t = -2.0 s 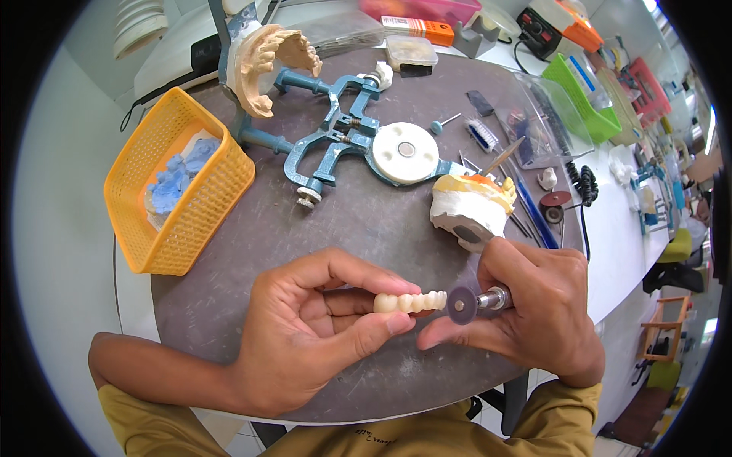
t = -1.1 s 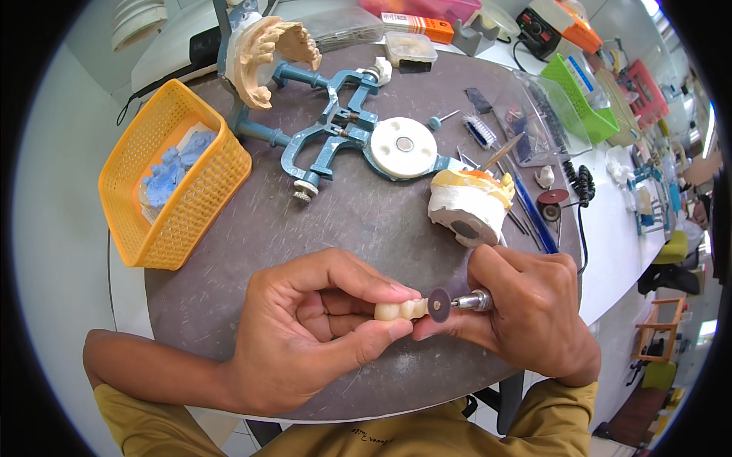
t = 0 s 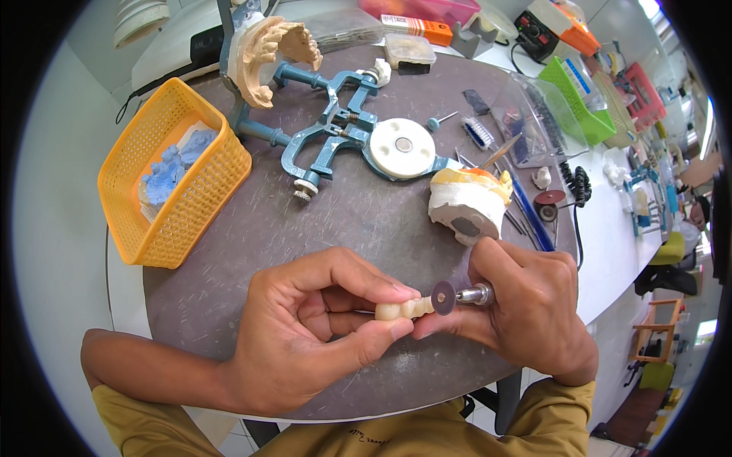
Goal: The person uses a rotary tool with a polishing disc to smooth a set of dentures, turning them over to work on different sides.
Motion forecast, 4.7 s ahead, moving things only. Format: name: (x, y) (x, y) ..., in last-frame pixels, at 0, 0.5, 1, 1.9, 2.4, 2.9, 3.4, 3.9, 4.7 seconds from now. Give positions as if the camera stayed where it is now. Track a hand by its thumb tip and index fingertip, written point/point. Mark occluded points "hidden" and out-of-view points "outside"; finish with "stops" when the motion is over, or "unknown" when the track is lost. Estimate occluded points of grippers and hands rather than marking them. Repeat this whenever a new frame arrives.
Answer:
ivory denture bridge: (408, 308) (407, 309) (406, 310) (409, 311) (406, 311) (406, 310) (406, 311) (405, 310) (411, 291)
rotary tool with polishing disc: (478, 295) (474, 299) (476, 295) (477, 288) (474, 299) (475, 301) (474, 293) (473, 294) (495, 293)
right hand: (419, 329)/(496, 294) (418, 333)/(494, 295) (420, 333)/(496, 293) (424, 334)/(494, 286) (420, 333)/(495, 295) (419, 332)/(496, 298) (423, 333)/(493, 285) (420, 334)/(491, 286) (434, 311)/(495, 287)

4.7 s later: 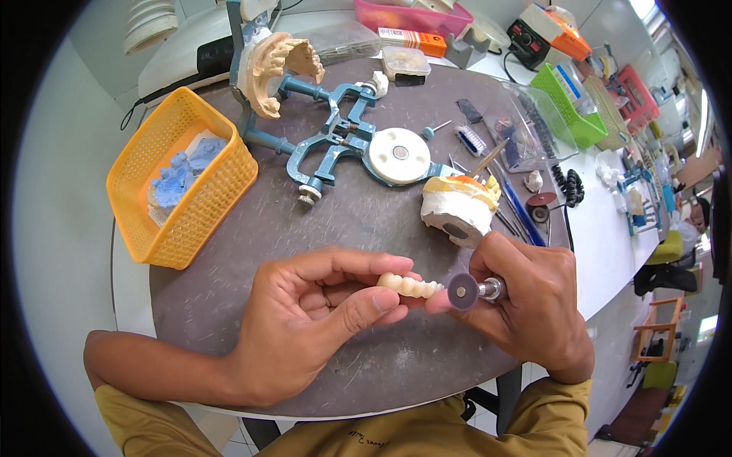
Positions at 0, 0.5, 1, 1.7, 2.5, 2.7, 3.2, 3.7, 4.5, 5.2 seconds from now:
ivory denture bridge: (409, 287) (410, 287) (412, 296) (412, 299) stops
rotary tool with polishing disc: (489, 289) (482, 292) (471, 294) stops
left hand: (393, 296)/(398, 267) (393, 306)/(393, 272) (396, 322)/(381, 287) unknown
right hand: (432, 308)/(490, 284) (427, 323)/(485, 280) (419, 323)/(486, 288) (417, 329)/(488, 293) (420, 330)/(489, 289) (417, 329)/(490, 293) (418, 329)/(488, 293) (418, 328)/(488, 286) (418, 327)/(488, 289) (421, 335)/(487, 288)

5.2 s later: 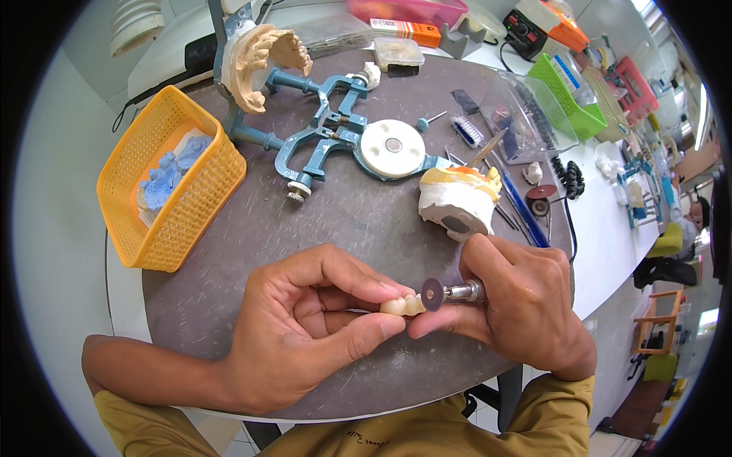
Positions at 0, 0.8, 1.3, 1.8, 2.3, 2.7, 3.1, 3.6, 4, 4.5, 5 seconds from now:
left hand: (396, 332)/(380, 296) (388, 318)/(370, 288) (393, 326)/(376, 292) stops

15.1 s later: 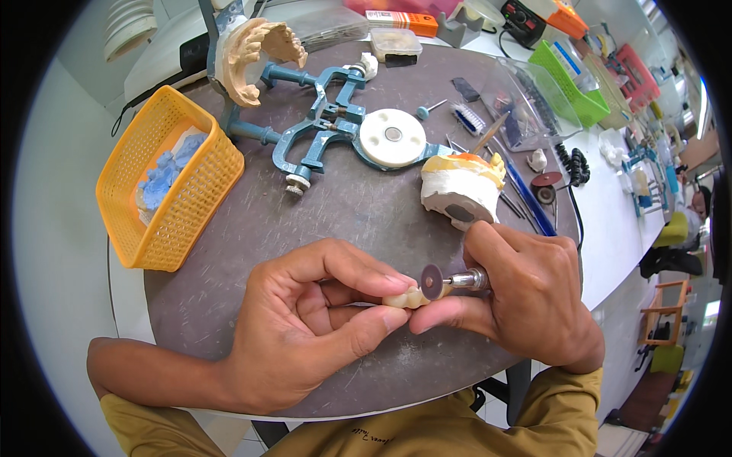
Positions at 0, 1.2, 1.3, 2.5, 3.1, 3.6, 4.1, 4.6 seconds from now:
rotary tool with polishing disc: (471, 280) (473, 274) (474, 274) (480, 280) (478, 278) (478, 279) (479, 281) (484, 271)
left hand: (395, 327)/(387, 292) (396, 324)/(388, 289) (396, 324)/(388, 289) (387, 307)/(378, 276) (387, 313)/(382, 279) stops

